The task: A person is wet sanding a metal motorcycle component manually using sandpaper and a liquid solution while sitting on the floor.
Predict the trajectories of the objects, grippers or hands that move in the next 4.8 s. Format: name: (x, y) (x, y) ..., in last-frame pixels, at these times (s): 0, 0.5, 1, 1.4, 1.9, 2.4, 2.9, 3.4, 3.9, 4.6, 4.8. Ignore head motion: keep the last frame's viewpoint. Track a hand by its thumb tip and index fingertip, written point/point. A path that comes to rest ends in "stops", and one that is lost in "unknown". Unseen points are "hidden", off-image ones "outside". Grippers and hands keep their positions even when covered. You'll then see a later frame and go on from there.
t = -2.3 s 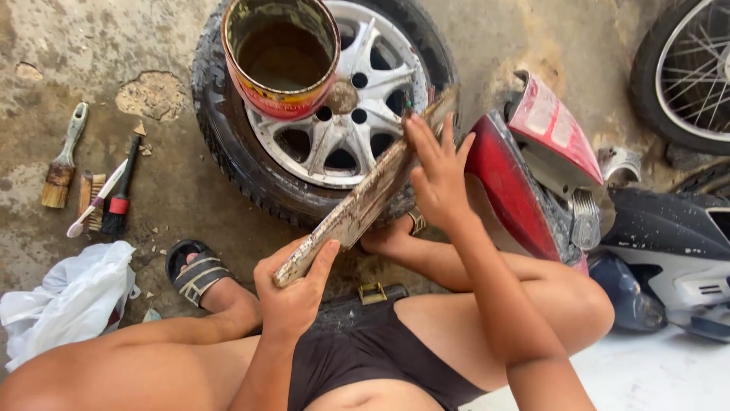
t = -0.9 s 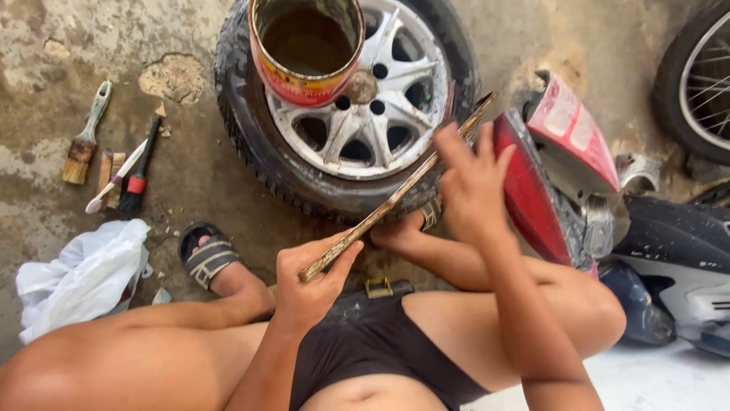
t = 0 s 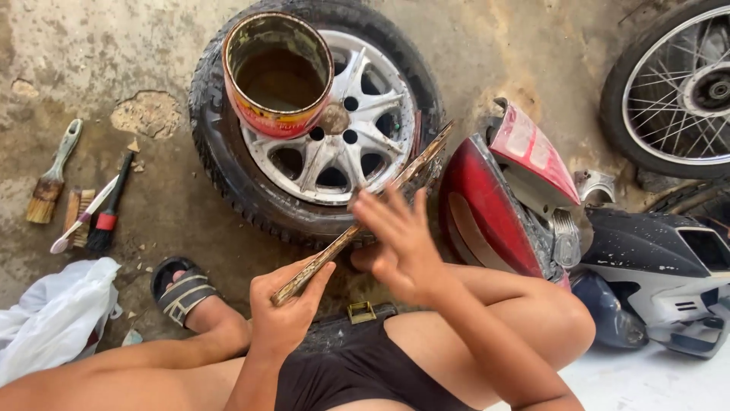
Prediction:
right hand: (377, 262)/(355, 206) (408, 190)/(402, 152) (415, 186)/(410, 148) (359, 259)/(381, 172) (412, 191)/(415, 151) (387, 218)/(386, 167) (373, 262)/(365, 204) (404, 207)/(396, 162) (420, 187)/(428, 145) (400, 218)/(401, 170) (397, 212)/(402, 166)

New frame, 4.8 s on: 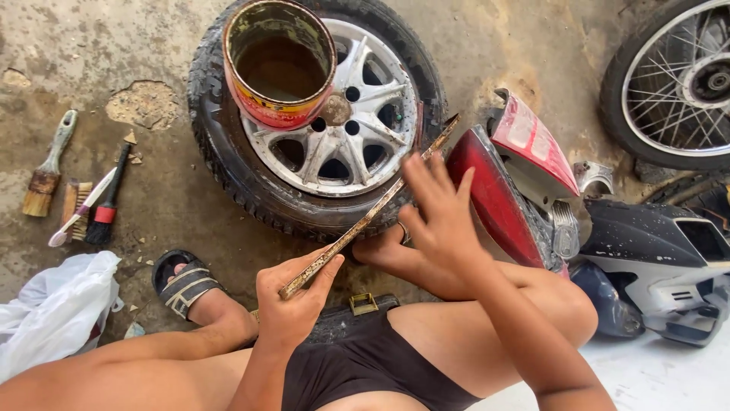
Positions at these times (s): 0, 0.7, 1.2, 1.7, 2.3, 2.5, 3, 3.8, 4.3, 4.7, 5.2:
long flat worn metal motorcycle part: (374, 209) (371, 206) (367, 207) (366, 210) (362, 204) (358, 203) (370, 208) stops
left hand: (338, 263)/(333, 247) (331, 260)/(326, 243) (327, 260)/(322, 246) (327, 262)/(327, 250) (323, 258)/(323, 244) (320, 257)/(322, 244) (328, 260)/(332, 245) (327, 262)/(332, 248) (327, 264)/(330, 253) (325, 265)/(323, 251) (330, 268)/(332, 255)
right hand: (400, 208)/(404, 162) (414, 181)/(418, 146) (392, 210)/(401, 164) (388, 208)/(386, 165) (407, 201)/(392, 162) (407, 198)/(383, 157) (431, 180)/(416, 153) (408, 195)/(401, 183) (417, 185)/(409, 173) (409, 194)/(400, 184) (419, 183)/(409, 169)

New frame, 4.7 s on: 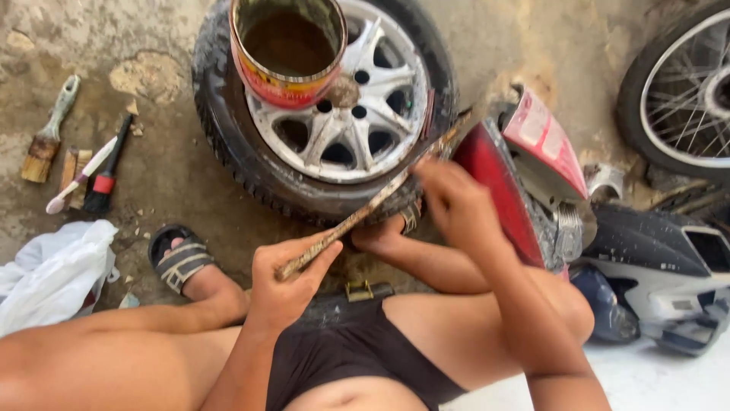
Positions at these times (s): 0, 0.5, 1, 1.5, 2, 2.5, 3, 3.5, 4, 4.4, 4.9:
long flat worn metal motorcycle part: (382, 195) (384, 196) (385, 199) (385, 198) (375, 192) (394, 202) (403, 203) (385, 196) (390, 195) stops
small brown sandpaper piece: (426, 156) (424, 158) (434, 149) (428, 151) (421, 154) (479, 149) (471, 132) (412, 161) (412, 162) (413, 164) hidden
left hand: (333, 250)/(332, 236) (339, 253)/(341, 240) (344, 255)/(347, 245) (338, 250)/(347, 236) (335, 245)/(337, 234) (348, 253)/(352, 240) (349, 261)/(347, 238) (335, 250)/(327, 235) (345, 249)/(336, 232) (344, 249)/(341, 238) (346, 246)/(344, 235)
right hand: (423, 184)/(415, 172) (434, 172)/(425, 158) (440, 166)/(431, 151) (433, 172)/(423, 158) (431, 167)/(422, 158) (490, 160)/(482, 144) (469, 154)/(472, 133) (412, 191)/(411, 165) (438, 163)/(434, 143) (420, 184)/(409, 167) (418, 185)/(409, 165)

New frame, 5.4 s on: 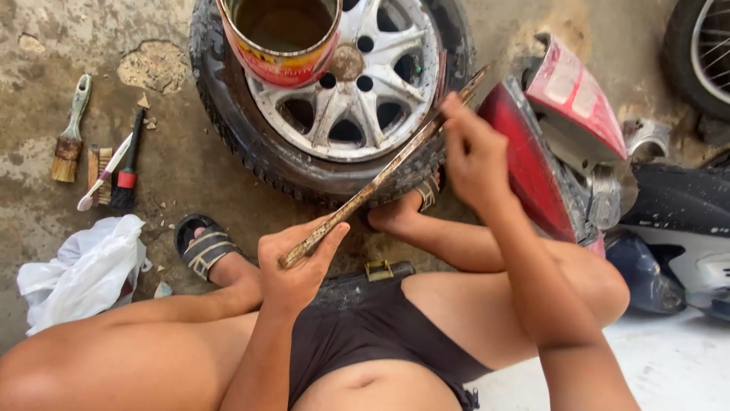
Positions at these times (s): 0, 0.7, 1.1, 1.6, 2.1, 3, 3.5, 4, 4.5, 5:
long flat worn metal motorcycle part: (389, 169) (391, 175) (389, 174) (389, 176) (389, 177) (386, 175) (385, 173) (375, 182) stops
small brown sandpaper piece: hidden hidden hidden hidden hidden hidden (412, 144) (388, 171) (373, 176) hidden
right hand: (450, 125)/(441, 104) (439, 157)/(432, 138) (437, 149)/(426, 130) (445, 148)/(431, 128) (448, 149)/(430, 128) (436, 165)/(416, 147) (432, 171)/(409, 150) (406, 196)/(381, 178) (394, 204)/(365, 187) (387, 198)/(374, 158)

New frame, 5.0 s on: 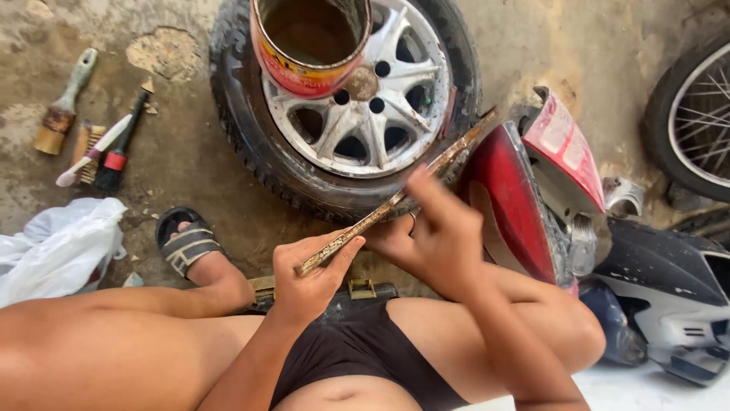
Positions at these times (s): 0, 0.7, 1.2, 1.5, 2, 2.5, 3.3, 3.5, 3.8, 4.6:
long flat worn metal motorcycle part: (400, 195) (395, 189) (405, 189) (405, 192) (405, 185) (408, 184) (411, 178) (408, 177) (416, 178) (411, 183)
small brown sandpaper piece: hidden hidden hidden hidden (431, 144) (413, 155) (384, 173) (377, 177) hidden hidden
left hand: (355, 239)/(353, 231) (349, 237)/(349, 229) (356, 238)/(353, 229) (353, 238)/(351, 230) (360, 236)/(353, 228) (363, 234)/(366, 231) (361, 216)/(368, 223) (365, 218)/(367, 212) (362, 223)/(367, 240) (365, 222)/(371, 223)
right hand: (404, 211)/(399, 170) (391, 219)/(400, 176) (408, 215)/(395, 173) (415, 217)/(405, 175) (433, 195)/(427, 147) (373, 239)/(356, 205) (376, 215)/(365, 181) (382, 205)/(372, 177) (363, 230)/(352, 199) (386, 213)/(375, 185)

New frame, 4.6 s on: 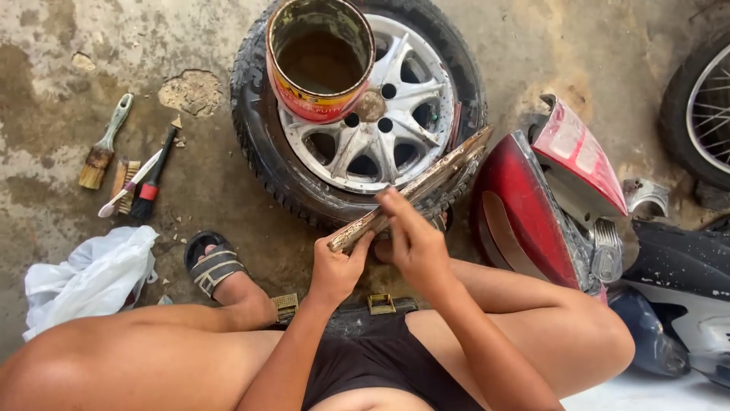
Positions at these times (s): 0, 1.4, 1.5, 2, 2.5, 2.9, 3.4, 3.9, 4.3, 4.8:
long flat worn metal motorcycle part: (415, 191) (414, 191) (414, 186) (407, 186) (386, 166) (366, 172) (353, 168) (357, 162) (354, 159) (348, 159)
small brown sandpaper piece: hidden (384, 192) (396, 190) (448, 181) (496, 173) (404, 149) (382, 126) (371, 114) hidden hidden
left hand: (374, 229)/(380, 229) (373, 229)/(377, 227) (368, 233)/(375, 232) (362, 228)/(370, 233) (321, 226)/(319, 216) (311, 228)/(312, 212) (306, 231)/(291, 205) (326, 219)/(288, 167) (336, 187)/(341, 160) (335, 180)/(335, 158)
right hand: (392, 219)/(380, 193) (391, 217)/(380, 193) (369, 233)/(355, 208) (361, 229)/(347, 203) (492, 185)/(492, 169) (403, 171)/(400, 147) (391, 147)/(382, 130) (381, 138)/(371, 116) (413, 130)/(393, 92) (408, 170)/(377, 109)

